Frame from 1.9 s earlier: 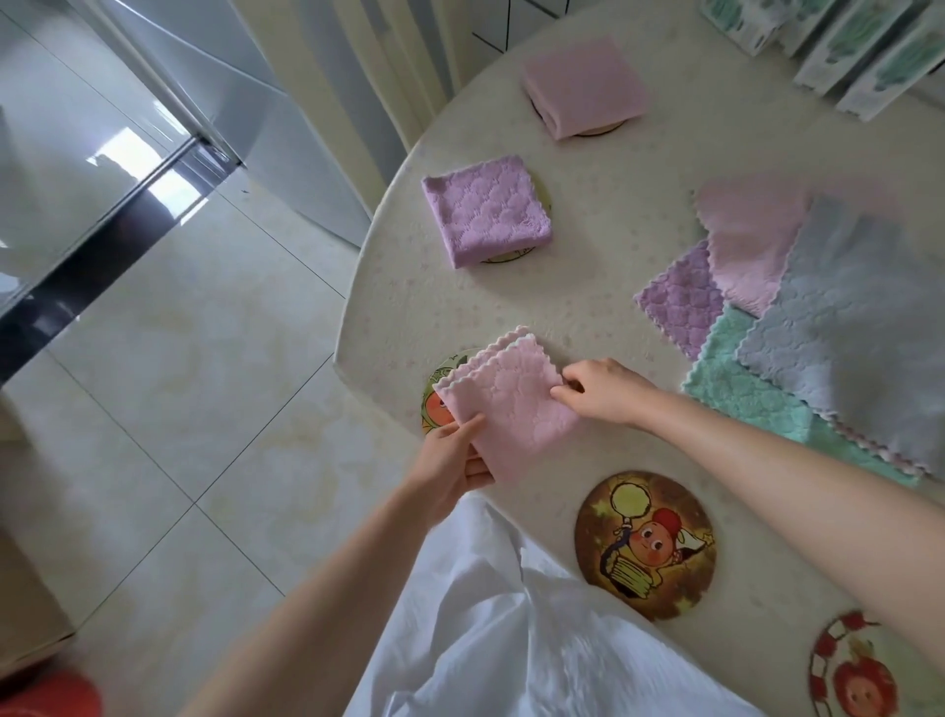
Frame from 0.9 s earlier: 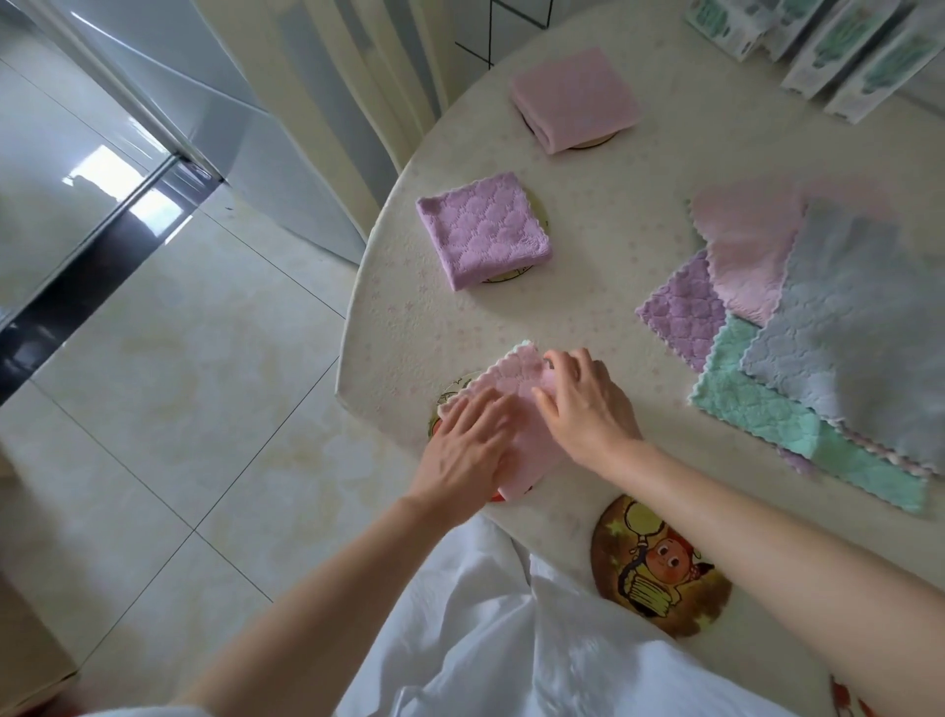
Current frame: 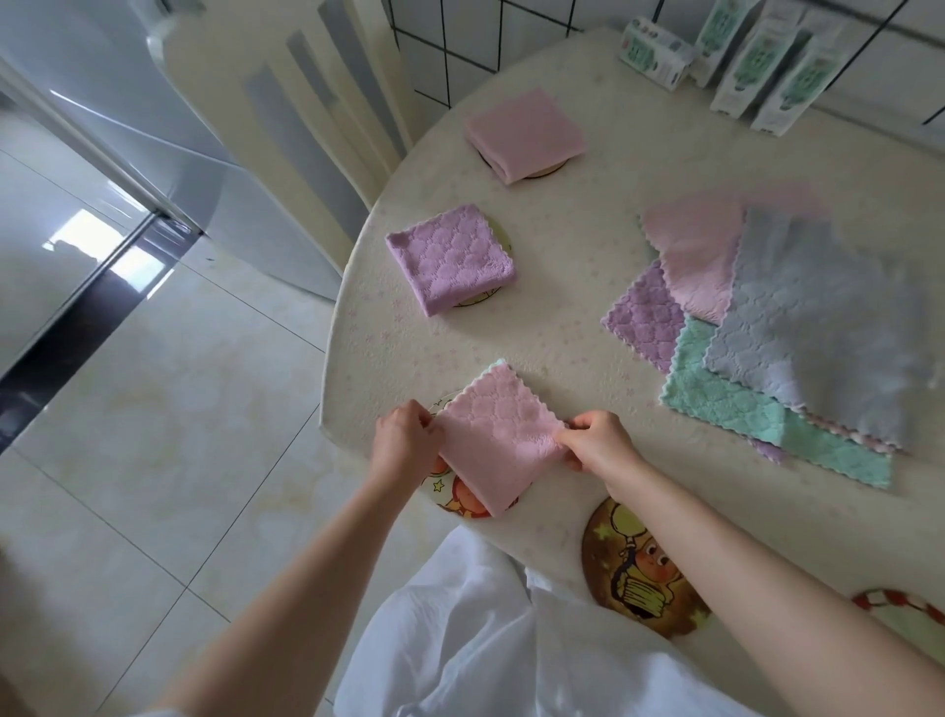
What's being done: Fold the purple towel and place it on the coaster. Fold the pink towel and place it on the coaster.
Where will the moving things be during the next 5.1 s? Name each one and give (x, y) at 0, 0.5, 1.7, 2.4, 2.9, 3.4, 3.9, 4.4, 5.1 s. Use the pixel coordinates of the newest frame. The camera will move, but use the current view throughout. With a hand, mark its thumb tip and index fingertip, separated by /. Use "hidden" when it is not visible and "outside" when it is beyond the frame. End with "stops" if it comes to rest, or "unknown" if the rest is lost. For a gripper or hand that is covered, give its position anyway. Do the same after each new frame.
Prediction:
light pink towel: (499, 436) (484, 439) (468, 452) stops
purple and grey two-sided towel: (817, 318) (817, 318) (817, 318) (817, 318) (811, 312) (823, 300) (910, 246) (827, 432) (792, 598)
left hand: (428, 423)/(427, 424) (421, 425)/(416, 426) (540, 415)/(543, 404) (782, 416)/(802, 397) (819, 415)/(819, 400) (774, 328)/(779, 321) (876, 201)/(895, 188) (759, 498)/(798, 481) (689, 672)/(711, 664)
right hand: (557, 438)/(561, 440) (549, 435)/(549, 437) (709, 501)/(705, 493) (881, 438)/(888, 429) (882, 415)/(887, 414) outside outside outside outside

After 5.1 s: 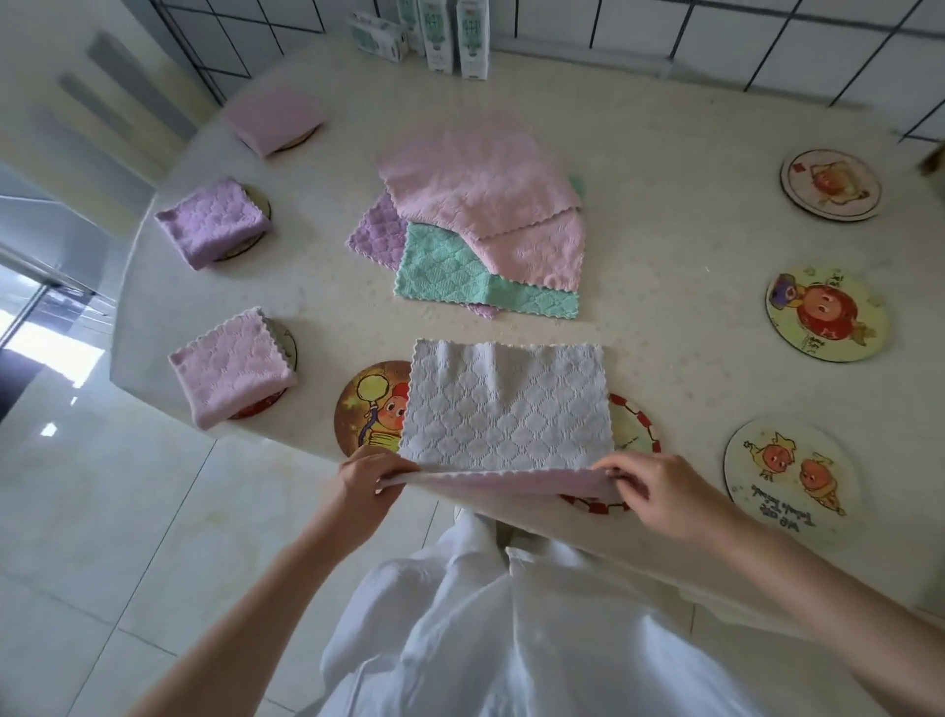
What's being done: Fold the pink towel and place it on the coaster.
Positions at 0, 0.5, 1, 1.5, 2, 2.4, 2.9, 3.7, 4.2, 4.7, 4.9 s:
purple and grey two-sided towel: (508, 418) (507, 397) (509, 389) (507, 386) (506, 387) (508, 392) (505, 390) (496, 426) (478, 427) (466, 417) (465, 417)
left hand: (401, 481)/(415, 469) (412, 385)/(415, 386) (419, 366)/(417, 370) (394, 355)/(391, 352) (513, 473)/(525, 412) (456, 492)/(448, 423) (441, 486)/(427, 422) (552, 504)/(557, 467) (484, 491)/(496, 482) (443, 434)/(454, 441) (440, 431)/(452, 445)
right hand: (617, 483)/(593, 473) (605, 361)/(599, 354) (597, 351)/(608, 354) (617, 348)/(625, 343) (574, 465)/(545, 427) (645, 510)/(592, 444) (605, 458)/(574, 420) (575, 462)/(556, 467) (592, 441)/(532, 436) (505, 397)/(528, 402) (500, 398)/(521, 400)

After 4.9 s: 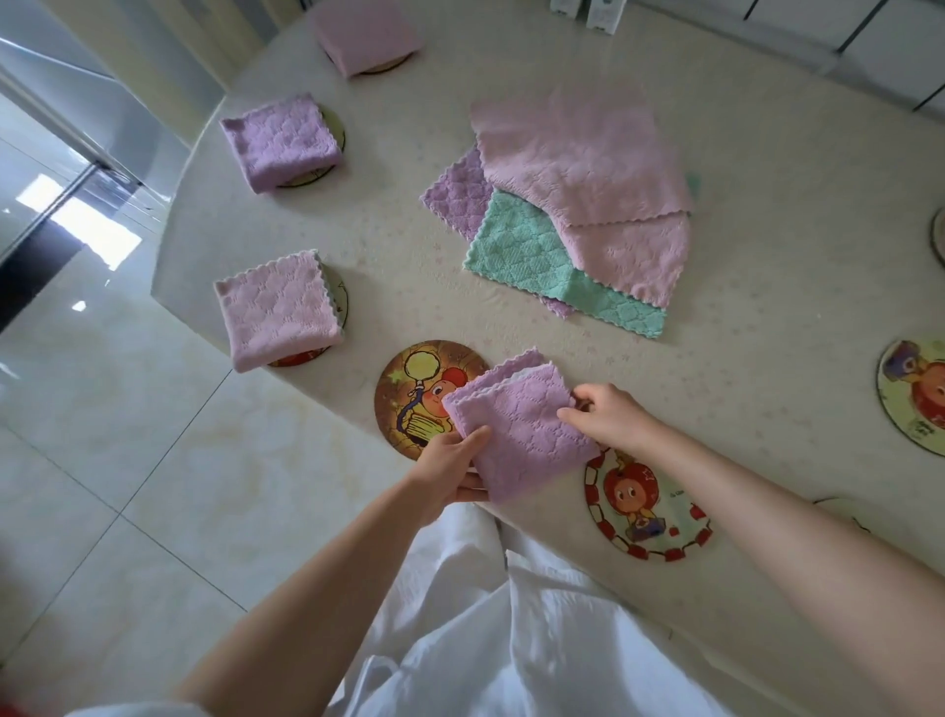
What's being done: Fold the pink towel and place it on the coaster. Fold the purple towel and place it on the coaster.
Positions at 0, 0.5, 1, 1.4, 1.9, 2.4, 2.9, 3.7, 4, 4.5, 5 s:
purple and grey two-sided towel: (518, 423) (519, 418) (520, 417) (519, 417) (516, 420) (489, 399) (429, 396) (441, 395) stops
green and pink two-sided towel: (577, 155) (577, 155) (577, 155) (577, 155) (577, 155) (577, 155) (577, 155) (577, 155) (573, 148) (565, 131) (584, 94)
left hand: (488, 432)/(495, 447) (458, 394)/(456, 393) (484, 413)/(493, 382) (489, 443)/(494, 396) (454, 396)/(450, 394) (435, 389)/(431, 378) (373, 380)/(365, 370) (480, 239)/(491, 231) (568, 226)/(578, 203) (586, 194)/(583, 177) (514, 81)/(531, 84)
right hand: (559, 410)/(583, 419) (540, 361)/(546, 362) (543, 361)/(553, 353) (562, 444)/(567, 414) (566, 433)/(589, 416) (544, 420)/(557, 407) (483, 418)/(499, 405) (625, 276)/(618, 270) (673, 226)/(639, 190) (659, 147)/(651, 152) (714, 83)/(681, 71)

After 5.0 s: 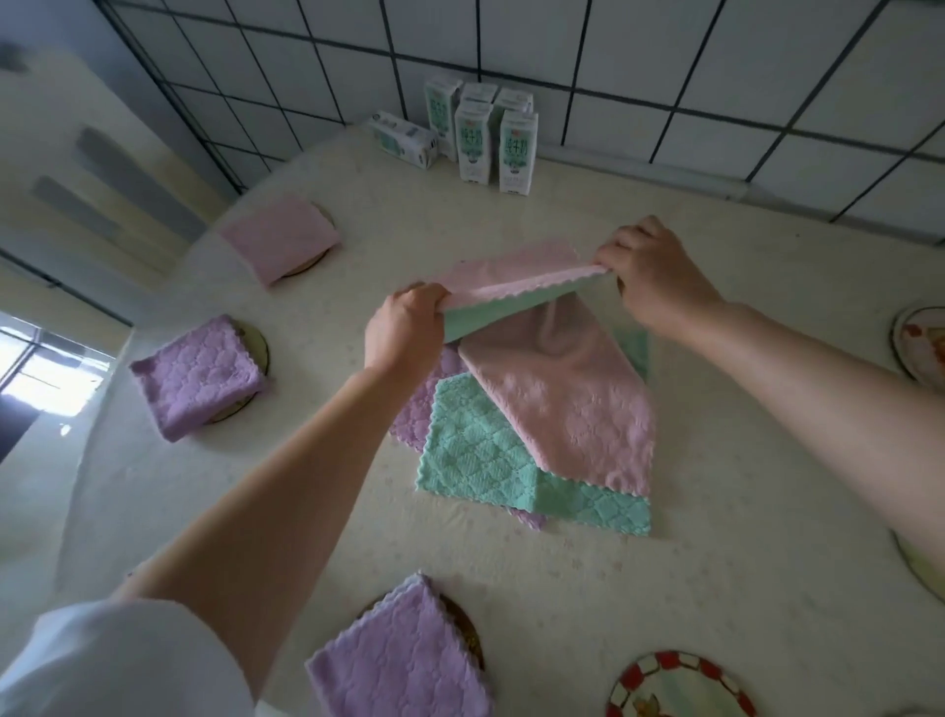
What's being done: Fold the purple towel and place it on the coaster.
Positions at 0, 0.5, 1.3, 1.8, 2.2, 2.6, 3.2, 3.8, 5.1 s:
green and pink two-sided towel: (509, 281) (609, 398) outside (691, 680) (668, 639) (664, 632) (683, 643) (675, 639) (694, 692)
left hand: (432, 309)/(450, 299) (490, 445)/(524, 417) outside (562, 688)/(559, 673) (550, 602)/(546, 600) (550, 588)/(545, 593) (558, 640)/(556, 613) outside/(620, 706) outside
right hand: (640, 274)/(603, 264) (792, 439)/(740, 417) outside (854, 696)/(848, 692) (798, 610)/(802, 612) (790, 590)/(794, 601) (842, 646)/(832, 610) outside outside

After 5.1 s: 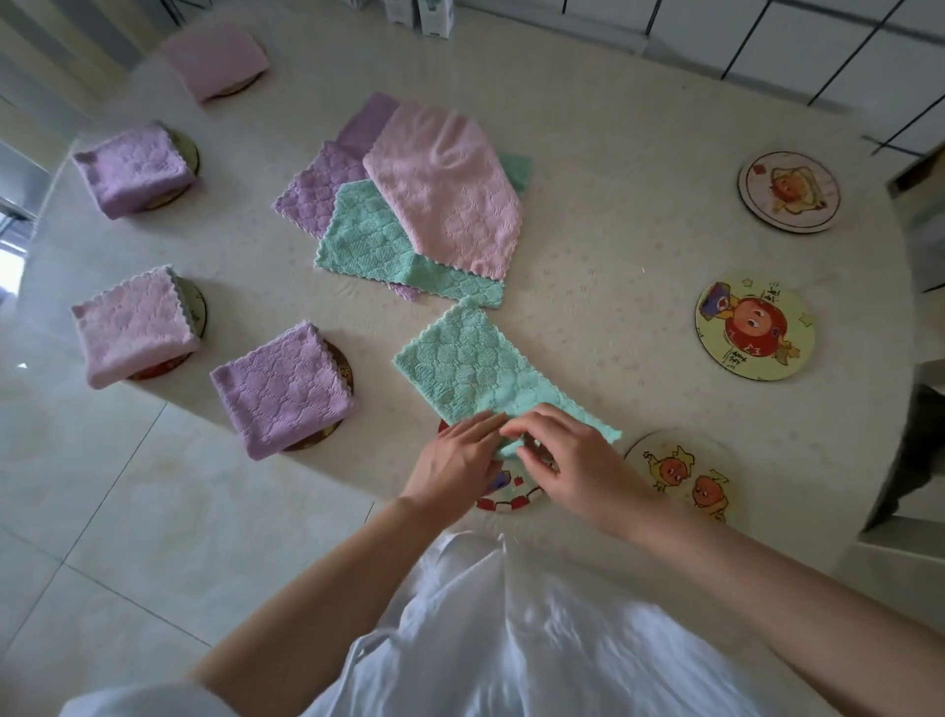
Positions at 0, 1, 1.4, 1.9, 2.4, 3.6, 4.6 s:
green and pink two-sided towel: (490, 381) (473, 384) (473, 385) (474, 384) (478, 384) (501, 449) (499, 458)
left hand: (504, 460)/(513, 424) (444, 399)/(449, 407) (438, 388)/(453, 410) (426, 385)/(406, 357) (423, 381)/(421, 351) (442, 428)/(440, 411) (415, 285)/(432, 273)
right hand: (517, 445)/(502, 429) (510, 369)/(538, 382) (496, 345)/(520, 360) (500, 332)/(510, 332) (522, 389)/(539, 382) (558, 462)/(565, 462) (535, 301)/(530, 297)

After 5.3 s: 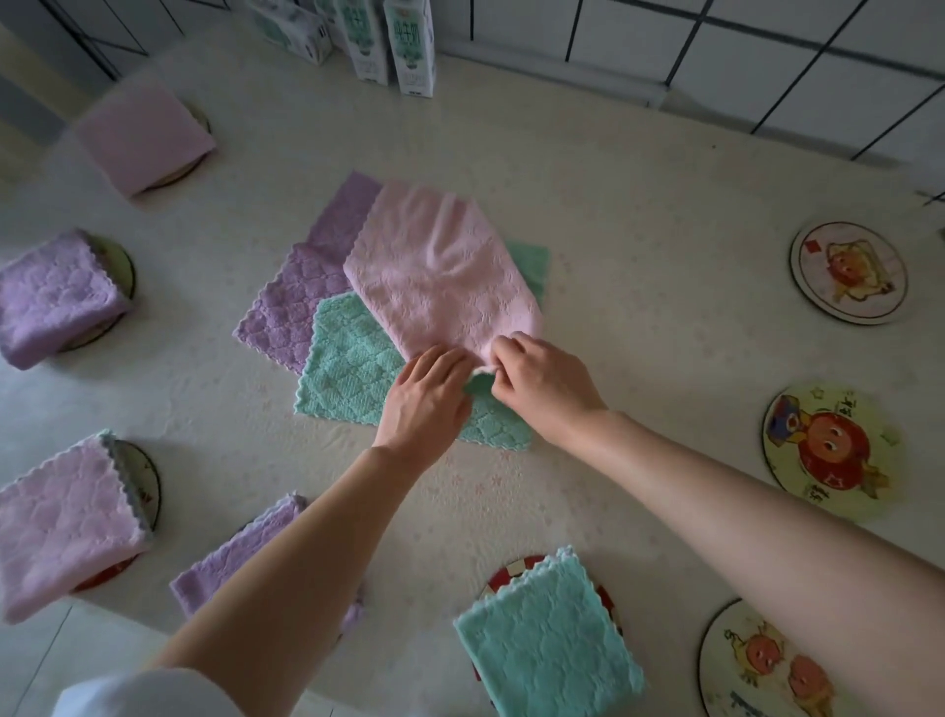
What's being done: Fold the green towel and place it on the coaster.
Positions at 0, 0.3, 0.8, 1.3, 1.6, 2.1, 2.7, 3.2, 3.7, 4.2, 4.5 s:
green and pink two-sided towel: (440, 273) (435, 257) (479, 178) (697, 306) (710, 466) (717, 513) (668, 461) (663, 451) (665, 441) (665, 446) (670, 447)
left hand: (468, 394)/(471, 362) (434, 324)/(437, 318) (331, 170)/(353, 159) (514, 335)/(549, 307) (584, 552)/(620, 527) (617, 603)/(631, 582) (565, 452)/(569, 452) (560, 424)/(551, 426) (554, 409)/(547, 419) (554, 421)/(542, 432) (561, 439)/(542, 422)
right hand: (505, 374)/(504, 369) (524, 314)/(525, 320) (615, 106)/(606, 108) (897, 347)/(898, 310) (909, 552)/(881, 526) (888, 593)/(879, 579) (786, 416)/(791, 432) (783, 401)/(783, 411) (797, 387)/(804, 397) (790, 398)/(799, 404) (803, 403)/(818, 389)

